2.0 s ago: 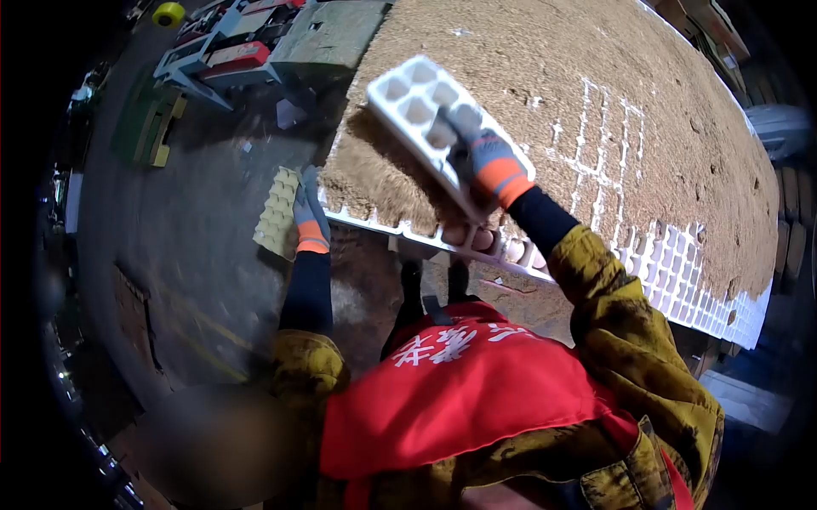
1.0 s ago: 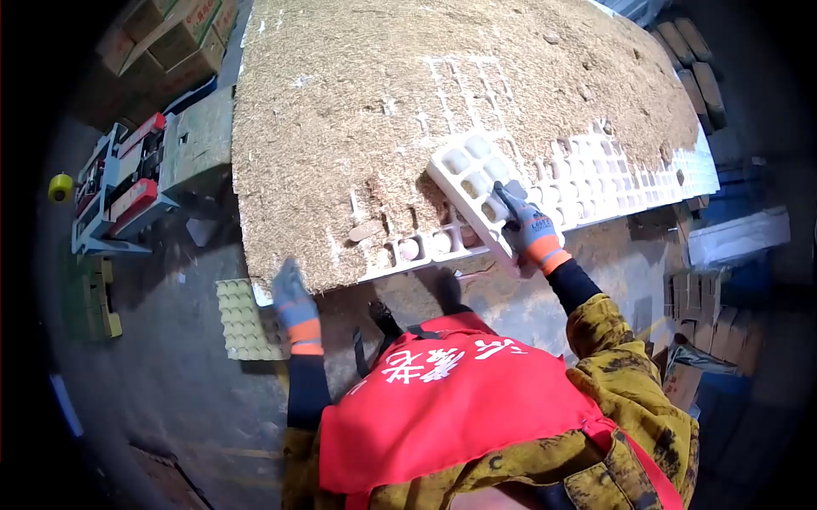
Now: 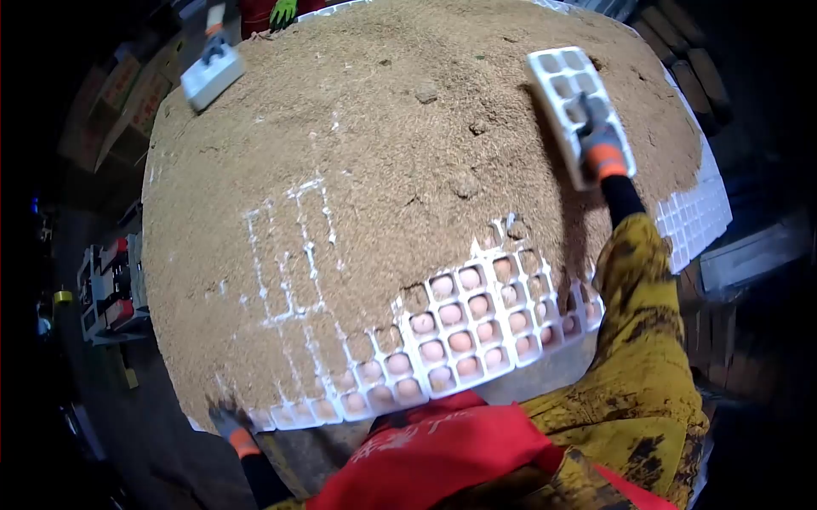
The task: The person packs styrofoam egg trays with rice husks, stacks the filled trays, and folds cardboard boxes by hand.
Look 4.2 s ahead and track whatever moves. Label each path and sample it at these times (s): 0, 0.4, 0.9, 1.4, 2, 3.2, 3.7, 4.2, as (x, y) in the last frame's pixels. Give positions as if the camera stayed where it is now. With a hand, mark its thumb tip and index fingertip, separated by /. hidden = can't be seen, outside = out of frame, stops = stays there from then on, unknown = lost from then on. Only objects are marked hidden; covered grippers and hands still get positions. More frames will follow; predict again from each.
white styrofoam egg tray: (581, 115) (500, 86) (381, 242) (344, 320) (202, 438) (491, 341) (489, 354) (515, 337)
bunch of dried leaves and scraps: hidden hidden hidden hidden (236, 476) (220, 404) (257, 394) (316, 284)
left hand: (219, 405)/(212, 400) (252, 426)/(241, 425) (256, 423)/(244, 422) (246, 430)/(250, 425) (238, 473)/(244, 471) (229, 410)/(224, 407) (266, 406)/(263, 403) (329, 297)/(309, 291)
right hand: (582, 131)/(586, 111) (509, 100)/(499, 85) (423, 253)/(386, 237) (365, 338)/(336, 308) (210, 446)/(190, 434) (507, 364)/(506, 330) (504, 374)/(504, 341) (530, 367)/(537, 330)

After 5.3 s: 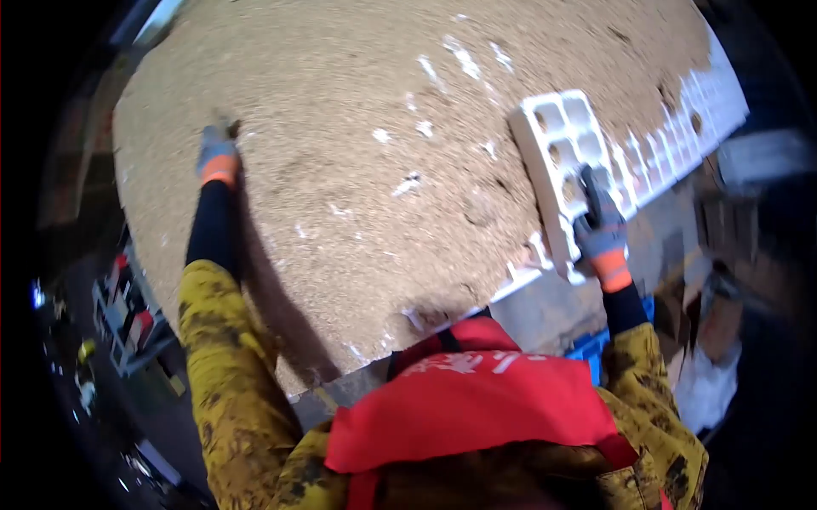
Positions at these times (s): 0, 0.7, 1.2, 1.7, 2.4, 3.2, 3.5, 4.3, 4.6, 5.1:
white styrofoam egg tray: (572, 178) (400, 309) (669, 150) (624, 3) (617, 79) (518, 144) (644, 69) (642, 174) (448, 254) (244, 406)
bunch of dried leaves and scraps: (223, 124) (218, 270) (300, 300) (346, 314) outside (255, 283) (497, 20) (296, 412) (315, 441) (340, 474)
left hand: (230, 132)/(218, 130) (236, 256)/(243, 274) (321, 292)/(316, 288) (355, 301)/(340, 303) outside (286, 252)/(282, 250) (513, 36)/(488, 28) (307, 398)/(301, 384) (319, 432)/(316, 421) (341, 469)/(341, 462)
right hand: (582, 218)/(588, 177) (410, 329)/(400, 310) (674, 185)/(685, 146) (627, 17)/(625, 7) (642, 112)/(632, 87) (543, 147)/(514, 125) (649, 86)/(645, 56) (649, 202)/(654, 167) (467, 279)/(441, 240) (260, 412)/(232, 401)

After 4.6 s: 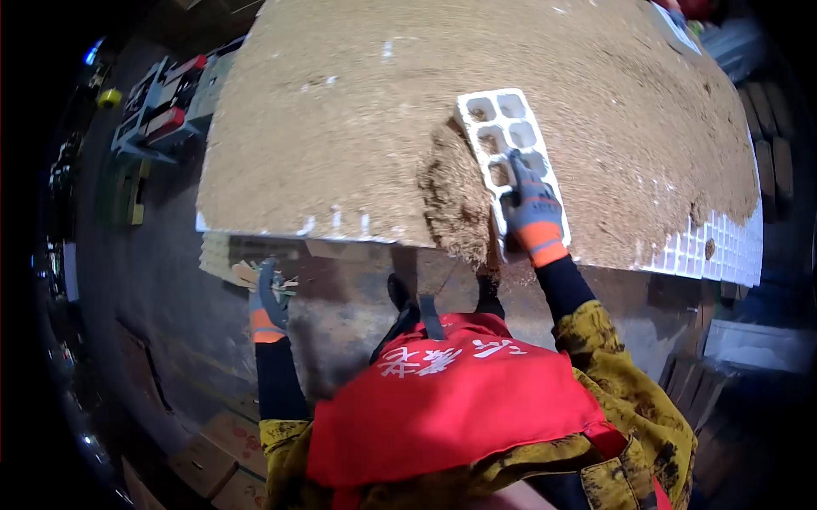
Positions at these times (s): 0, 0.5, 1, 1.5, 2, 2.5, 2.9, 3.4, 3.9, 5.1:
white styrofoam egg tray: (513, 168) (233, 190) (363, 156) (440, 88) (487, 45) (667, 221) (680, 236) (724, 264) (732, 247) (720, 302)
bunch of dried leaves and scraps: (258, 277) (237, 352) (231, 298) (293, 196) (292, 196) (290, 187) (448, 172) (688, 181) (661, 190) (647, 186)
left hand: (270, 269)/(275, 262) (242, 348)/(247, 342) (239, 300)/(240, 287) (301, 193)/(300, 187) (302, 190)/(296, 186) (299, 182)/(289, 178) (465, 174)/(462, 173) (693, 191)/(688, 187) (665, 196)/(661, 191) (647, 188)/(650, 187)
right hand: (512, 199)/(517, 154) (240, 208)/(228, 178) (362, 187)/(357, 153) (455, 135)/(451, 124) (474, 71)/(470, 59) (645, 228)/(656, 220) (658, 259)/(673, 234) (722, 274)/(729, 264) (722, 260)/(723, 254) (713, 308)/(725, 303)

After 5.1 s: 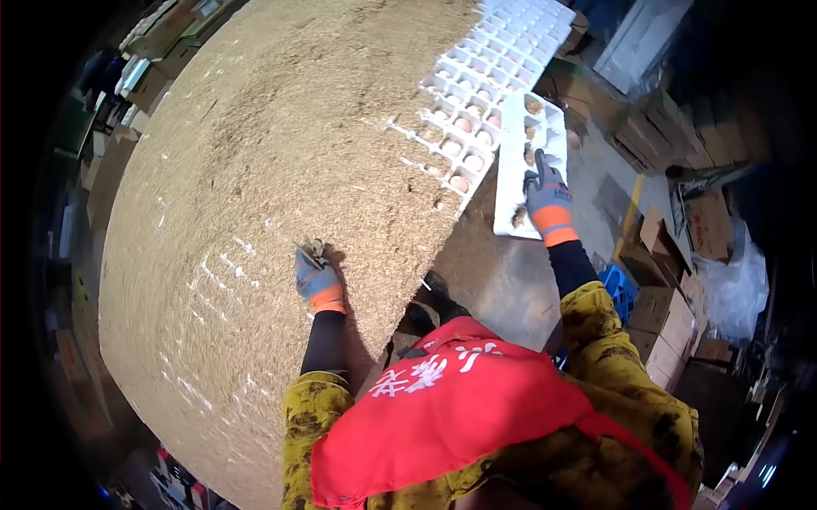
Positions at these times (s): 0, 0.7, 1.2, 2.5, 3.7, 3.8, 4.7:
white styrofoam egg tray: (531, 163) (180, 276) (266, 132) (427, 174) (207, 198) (208, 163) (473, 28)
bunch of dried leaves and scraps: (314, 252) (313, 256) (311, 259) (266, 309) (287, 379) (283, 327) (280, 281)
left hand: (316, 256)/(317, 246) (314, 255)/(307, 251) (318, 242)/(315, 249) (276, 304)/(275, 298) (290, 363)/(295, 364) (287, 311)/(287, 313) (288, 269)/(282, 275)
right hand: (531, 182)/(539, 152) (185, 282)/(183, 278) (264, 149)/(264, 122) (452, 193)/(436, 176) (220, 210)/(206, 203) (209, 173)/(206, 166) (475, 28)/(472, 19)

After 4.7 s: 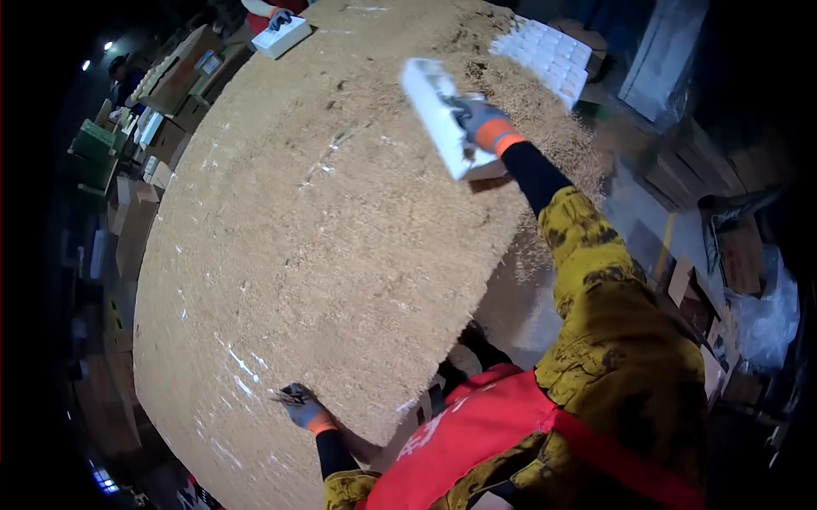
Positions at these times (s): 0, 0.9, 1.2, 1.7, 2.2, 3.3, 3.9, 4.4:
white styrofoam egg tray: (454, 121) (525, 120) (528, 118) (533, 126) (540, 104) (550, 80) (542, 102) (518, 92)
bunch of dried leaves and scraps: (288, 397) (414, 172) (492, 38) (480, 48) (479, 39) (490, 35) outside (358, 126)
left hand: (295, 388)/(291, 389) (428, 162)/(430, 170) (497, 44)/(491, 38) (485, 53)/(470, 53) (487, 39)/(475, 41) (483, 31)/(477, 27) outside (358, 130)/(342, 119)
right hand: (455, 124)/(453, 108) (550, 125)/(527, 122) (548, 130)/(539, 129) (541, 132)/(526, 124) (554, 112)/(550, 112) (557, 80)/(551, 82) (560, 108)/(547, 109) (556, 92)/(520, 83)

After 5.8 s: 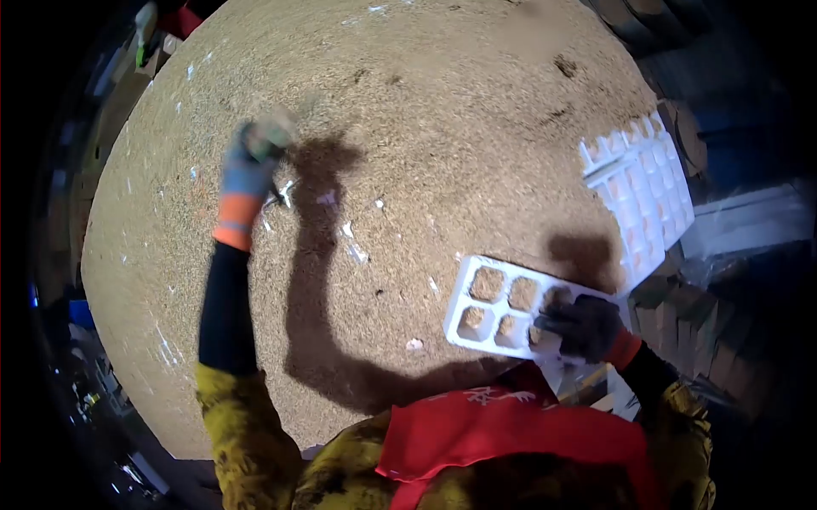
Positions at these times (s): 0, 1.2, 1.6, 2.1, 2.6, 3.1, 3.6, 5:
white styrofoam egg tray: (534, 315) (689, 234) (583, 333) (681, 230) (721, 207) (717, 182) (713, 179) (700, 205)
bunch of dried leaves and scraps: (272, 136) (359, 366) (384, 404) (534, 317) (674, 265) (687, 209) (466, 334) (370, 328)
left hand: (282, 146)/(267, 122) (375, 367)/(363, 356) (402, 396)/(386, 391) (532, 336)/(522, 311) (672, 271)/(673, 249) (686, 220)/(678, 195) (477, 326)/(461, 322) (389, 328)/(374, 313)
right hand: (561, 350)/(542, 319) (694, 243)/(695, 222) (591, 356)/(577, 349) (687, 241)/(686, 225) (731, 220)/(722, 210) (721, 201)/(713, 192) (724, 194)/(714, 182) (701, 216)/(707, 197)

